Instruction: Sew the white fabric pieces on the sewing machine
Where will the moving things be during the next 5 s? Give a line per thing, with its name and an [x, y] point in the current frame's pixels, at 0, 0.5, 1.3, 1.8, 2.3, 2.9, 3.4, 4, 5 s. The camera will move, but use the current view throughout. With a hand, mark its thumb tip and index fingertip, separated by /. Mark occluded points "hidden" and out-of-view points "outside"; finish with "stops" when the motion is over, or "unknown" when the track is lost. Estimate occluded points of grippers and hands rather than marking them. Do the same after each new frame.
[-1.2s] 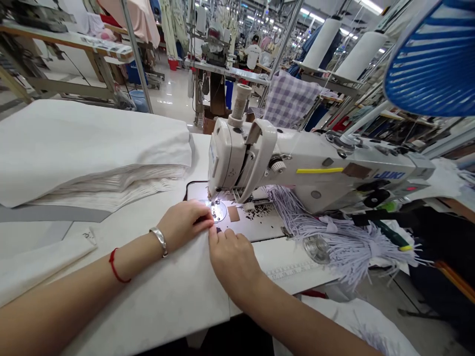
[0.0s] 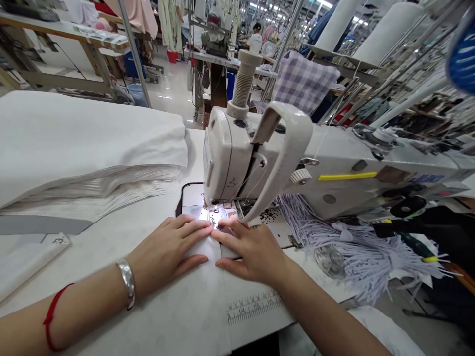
white fabric panel: [152, 302] [150, 306] [158, 297] [155, 294] [154, 287] [121, 272] [117, 271] [112, 269] [103, 258]
left hand: [206, 256]/[214, 233] [206, 252]/[213, 229] [199, 248]/[211, 228] [199, 247]/[211, 231] [200, 245]/[212, 234] [200, 258]/[214, 235] [201, 264]/[213, 240] [197, 267]/[211, 242] [200, 278]/[213, 241]
right hand: [214, 263]/[212, 234] [211, 255]/[214, 232] [219, 223]/[219, 223] [214, 227]/[218, 226] [213, 233]/[219, 243] [214, 237]/[218, 250] [214, 240]/[216, 252] [213, 242]/[216, 256] [214, 245]/[216, 258]

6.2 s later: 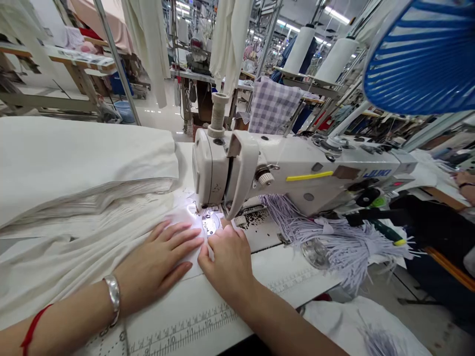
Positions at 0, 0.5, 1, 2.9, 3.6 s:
white fabric panel: [100, 252] [88, 244] [83, 230] hidden hidden
plain white fabric piece: [78, 156] [78, 156] [78, 156] [78, 156] outside
left hand: [190, 260]/[205, 242] [190, 245]/[203, 238] [186, 229]/[199, 227] unknown
right hand: [209, 246]/[212, 259] [206, 236]/[208, 244] [209, 230]/[209, 239] unknown

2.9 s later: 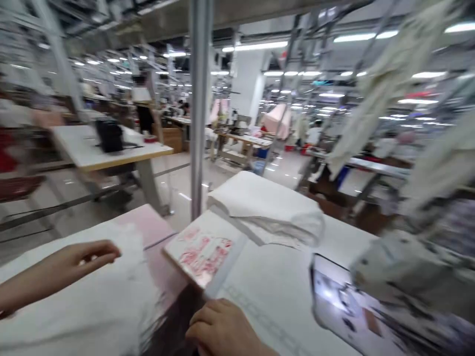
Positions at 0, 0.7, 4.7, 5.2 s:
plain white fabric piece: [263, 198] [268, 192] [138, 215] [184, 203]
left hand: [126, 255]/[123, 263] [285, 204]/[281, 207] [152, 220]/[147, 218] [265, 198]/[263, 197]
right hand: [199, 340]/[192, 341] [330, 298]/[315, 292] unknown

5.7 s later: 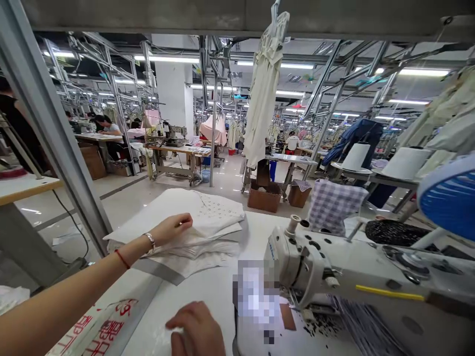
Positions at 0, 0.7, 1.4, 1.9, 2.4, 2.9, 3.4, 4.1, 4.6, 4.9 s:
white fabric panel with studded pattern: [186, 215] outside outside outside outside outside outside outside outside outside
left hand: [195, 225]/[190, 230] outside/[187, 327] outside [239, 332]/[243, 304] [277, 312]/[268, 323] [275, 313]/[266, 324] [273, 311]/[263, 315] [273, 305]/[269, 318] [272, 319]/[271, 325] [272, 316]/[272, 319]
right hand: [178, 339]/[168, 328] outside [293, 318]/[291, 327] [272, 325]/[270, 330] [276, 330]/[269, 307] [283, 324]/[270, 301] [272, 320]/[268, 311] [277, 326]/[268, 309] [281, 343]/[274, 335] [283, 347]/[273, 331]

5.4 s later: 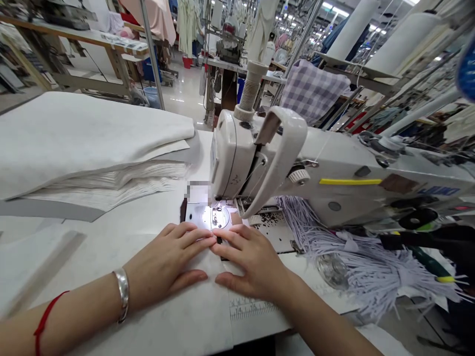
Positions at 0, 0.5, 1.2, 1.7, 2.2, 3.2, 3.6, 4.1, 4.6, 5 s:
white fabric panel with studded pattern: [152, 302] [157, 276] [154, 285] [153, 282] [147, 280] [148, 276] [148, 274] [127, 253] [124, 252] [123, 249]
left hand: [207, 270]/[217, 242] [208, 248]/[214, 226] [206, 256]/[214, 228] [204, 254]/[213, 226] [203, 255]/[210, 227] [202, 254]/[212, 230] [203, 248]/[213, 231] [199, 255]/[211, 232] [199, 251]/[214, 234] [201, 254]/[215, 229]
right hand: [212, 280]/[212, 251] [211, 256]/[211, 229] [219, 224]/[221, 228] [219, 222]/[220, 225] [222, 220]/[222, 227] [202, 234]/[219, 239] [213, 230]/[219, 242] [215, 232]/[218, 244] [215, 234]/[217, 246] [215, 236]/[216, 246]

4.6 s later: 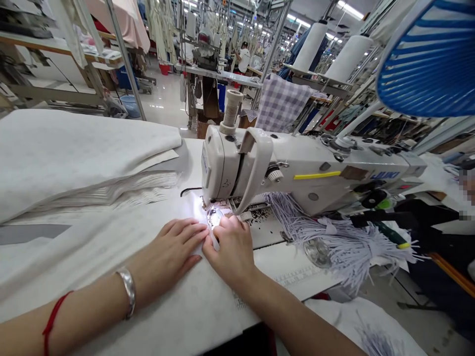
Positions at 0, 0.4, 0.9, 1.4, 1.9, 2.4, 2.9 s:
white fabric panel with studded pattern: [126, 265] [125, 262] [124, 264] [118, 261] [115, 251] [124, 230] [124, 225]
left hand: [199, 254]/[211, 236] [201, 256]/[212, 231] [203, 263]/[213, 235] [204, 274]/[212, 238] [199, 271]/[211, 238] [197, 254]/[212, 234] [197, 235]/[208, 236]

